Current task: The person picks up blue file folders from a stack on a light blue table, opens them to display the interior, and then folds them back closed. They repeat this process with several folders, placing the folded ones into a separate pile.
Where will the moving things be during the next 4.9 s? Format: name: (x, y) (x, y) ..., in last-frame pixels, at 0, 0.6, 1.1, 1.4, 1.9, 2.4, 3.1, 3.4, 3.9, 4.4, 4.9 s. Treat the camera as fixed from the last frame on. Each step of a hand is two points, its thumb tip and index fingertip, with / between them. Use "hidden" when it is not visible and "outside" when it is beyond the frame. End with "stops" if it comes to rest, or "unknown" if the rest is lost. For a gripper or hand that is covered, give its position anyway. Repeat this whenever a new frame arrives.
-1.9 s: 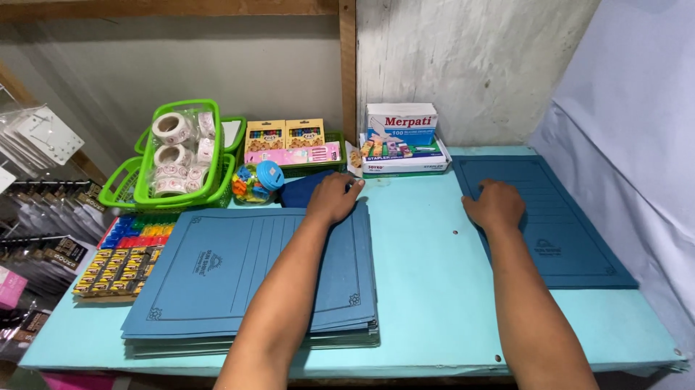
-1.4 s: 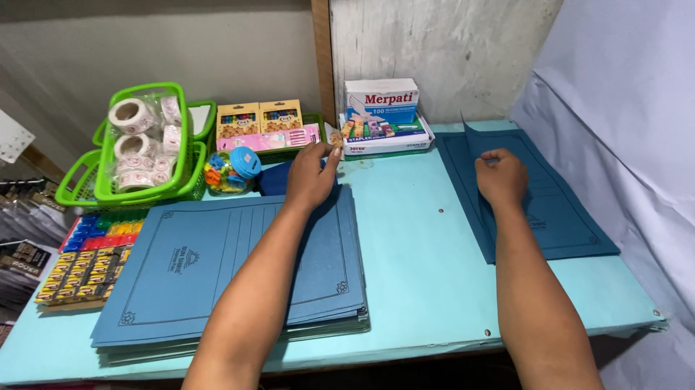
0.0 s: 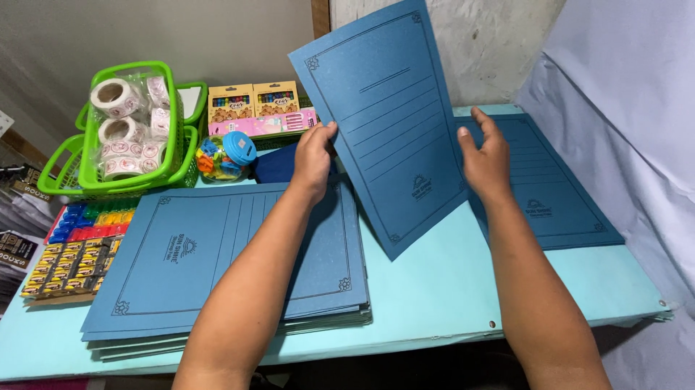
blue paper file folder: (386, 130) (451, 132) (465, 86) (387, 119) (393, 135) (407, 94) (392, 107) (368, 199) (384, 205) (375, 200) (414, 210)
left hand: (331, 124)/(341, 134) (338, 126)/(330, 107) (391, 155)/(376, 114) (383, 146)/(370, 121) (382, 148)/(369, 118) (350, 133)/(342, 143) (206, 86)/(210, 91) (235, 123)/(226, 134) (222, 155)/(212, 152) (278, 123)/(253, 107) (409, 127)/(398, 95)
right hand: (462, 131)/(473, 110) (531, 115)/(529, 105) (443, 146)/(438, 133) (396, 173)/(391, 150) (399, 170)/(395, 155) (492, 122)/(494, 118) (542, 129)/(537, 118) (487, 176)/(484, 160) (475, 163)/(471, 163) (471, 177)/(470, 163) (470, 158)/(481, 160)

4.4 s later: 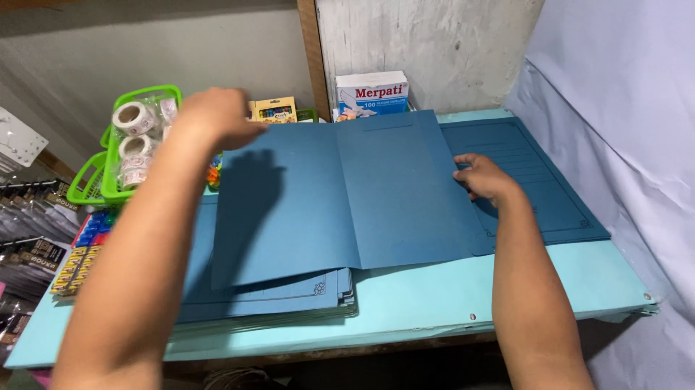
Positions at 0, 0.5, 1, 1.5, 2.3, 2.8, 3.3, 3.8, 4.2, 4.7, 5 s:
blue paper file folder: (347, 195) (365, 209) (357, 221) (340, 189) (377, 185) (368, 182) (381, 168) (377, 191) (377, 195) (362, 119) (460, 100)
left hand: (264, 130)/(243, 117) (391, 130)/(380, 101) (385, 130)/(374, 115) (375, 63)/(347, 50) (291, 62)/(308, 80) (295, 74)/(301, 86) (307, 104)/(314, 92) (273, 157)/(292, 143) (300, 175)/(297, 149) (355, 94)/(347, 65) (289, 133)/(282, 123)
right hand: (453, 174)/(454, 162) (448, 156)/(464, 158) (462, 154)/(460, 167) (482, 136)/(476, 144) (441, 147)/(461, 143) (483, 132)/(463, 135) (465, 146)/(463, 141) (493, 162)/(470, 155) (435, 185)/(435, 185) (358, 171)/(379, 115) (486, 117)/(500, 91)

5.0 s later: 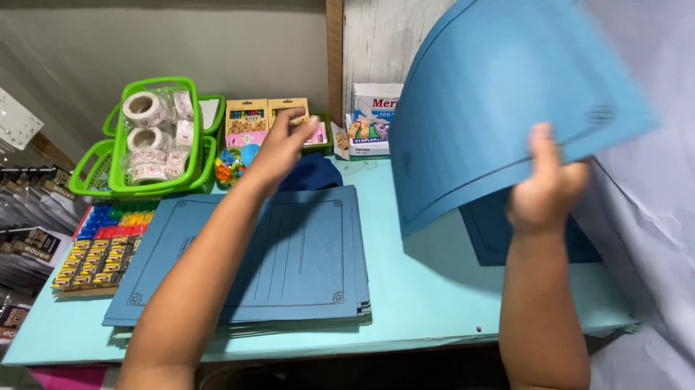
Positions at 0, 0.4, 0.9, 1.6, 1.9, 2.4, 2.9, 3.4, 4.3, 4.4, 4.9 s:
blue paper file folder: (505, 108) (390, 170) (270, 244) (275, 234) stops
blue paper file folder: (500, 222) (500, 222) (500, 222) (500, 222) (500, 222) (500, 222) (604, 147) (590, 145) (413, 121) (408, 137) (410, 128)
left hand: (315, 121)/(305, 110) (296, 172)/(284, 135) (201, 220)/(196, 183) (277, 230)/(265, 188) (385, 232)/(390, 189) (364, 148)/(357, 146) (370, 151)/(363, 153) (369, 153)/(362, 153) (306, 110)/(339, 121) (307, 113)/(327, 117) (316, 125)/(328, 134)
right hand: (529, 128)/(543, 103) (488, 185)/(476, 166) (390, 244)/(389, 213) (380, 209)/(380, 182) (380, 172)/(374, 159) (472, 174)/(496, 151) (472, 174)/(489, 161) (490, 164)/(498, 154) (402, 174)/(392, 162) (390, 187)/(376, 175) (444, 164)/(454, 144)

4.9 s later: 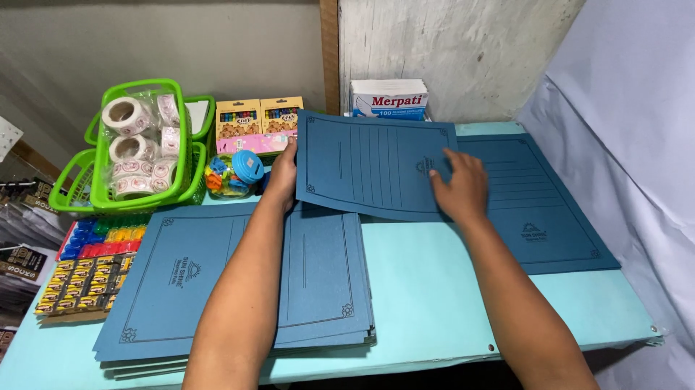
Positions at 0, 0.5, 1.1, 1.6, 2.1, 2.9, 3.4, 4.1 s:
blue paper file folder: (377, 166) (380, 165) (399, 153) (391, 202) (386, 224) (391, 222) stops
left hand: (292, 139)/(308, 146) (295, 139)/(313, 144) (290, 140)/(310, 155) (308, 156)/(318, 155) (304, 150)/(309, 144) (336, 166)/(299, 149) (328, 163)/(303, 153) (282, 143)/(306, 145)
right hand: (431, 175)/(442, 152) (448, 172)/(467, 152) (506, 155)/(498, 146) (527, 175)/(507, 188) (481, 163)/(475, 157) (481, 150)/(478, 151) (493, 150)/(476, 155) (495, 154)/(476, 158)

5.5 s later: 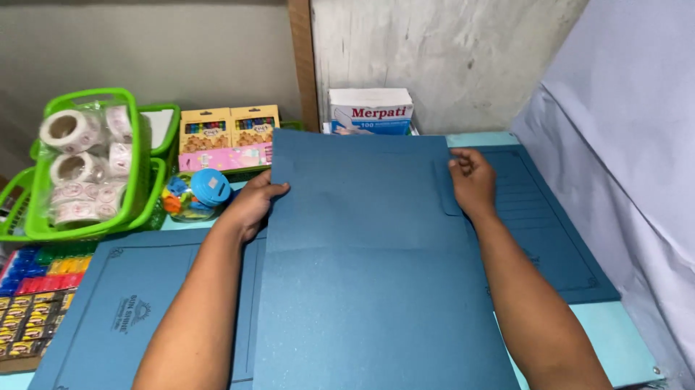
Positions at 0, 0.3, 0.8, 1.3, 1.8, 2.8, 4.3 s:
blue paper file folder: (371, 251) (369, 249) (360, 257) (361, 258) (367, 256) (376, 225) (363, 245)
left hand: (289, 185)/(297, 172) (288, 182)/(297, 166) (288, 180)/(296, 164) (286, 179)/(293, 163) (293, 188)/(306, 173) (297, 187)/(305, 185) (282, 176)/(288, 156)
right hand: (451, 161)/(453, 151) (457, 155)/(458, 142) (449, 169)/(445, 137) (432, 175)/(444, 156) (463, 150)/(461, 171) (489, 134)/(489, 138) (348, 332)/(323, 240)

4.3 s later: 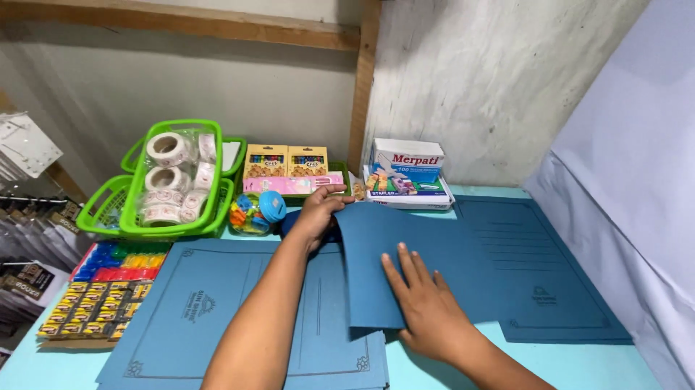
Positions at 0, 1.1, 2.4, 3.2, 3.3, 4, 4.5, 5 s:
blue paper file folder: (407, 265) (414, 268) (277, 306) (249, 308) stops
blue paper file folder: (532, 265) (532, 265) (532, 265) (532, 265) (532, 265) (535, 271) (530, 275) (524, 288)
left hand: (340, 204)/(345, 188) (327, 237)/(305, 196) (295, 284)/(291, 244) (390, 255)/(373, 231) (392, 249)/(370, 240) (382, 251)/(372, 248) (382, 246)/(373, 245) (381, 245)/(372, 245)
right hand: (397, 336)/(381, 255) (471, 287)/(447, 267) (416, 342)/(409, 316) (430, 264)/(440, 243) (444, 252)/(465, 231) (460, 244)/(483, 238) (459, 256)/(481, 240) (454, 263)/(480, 241)

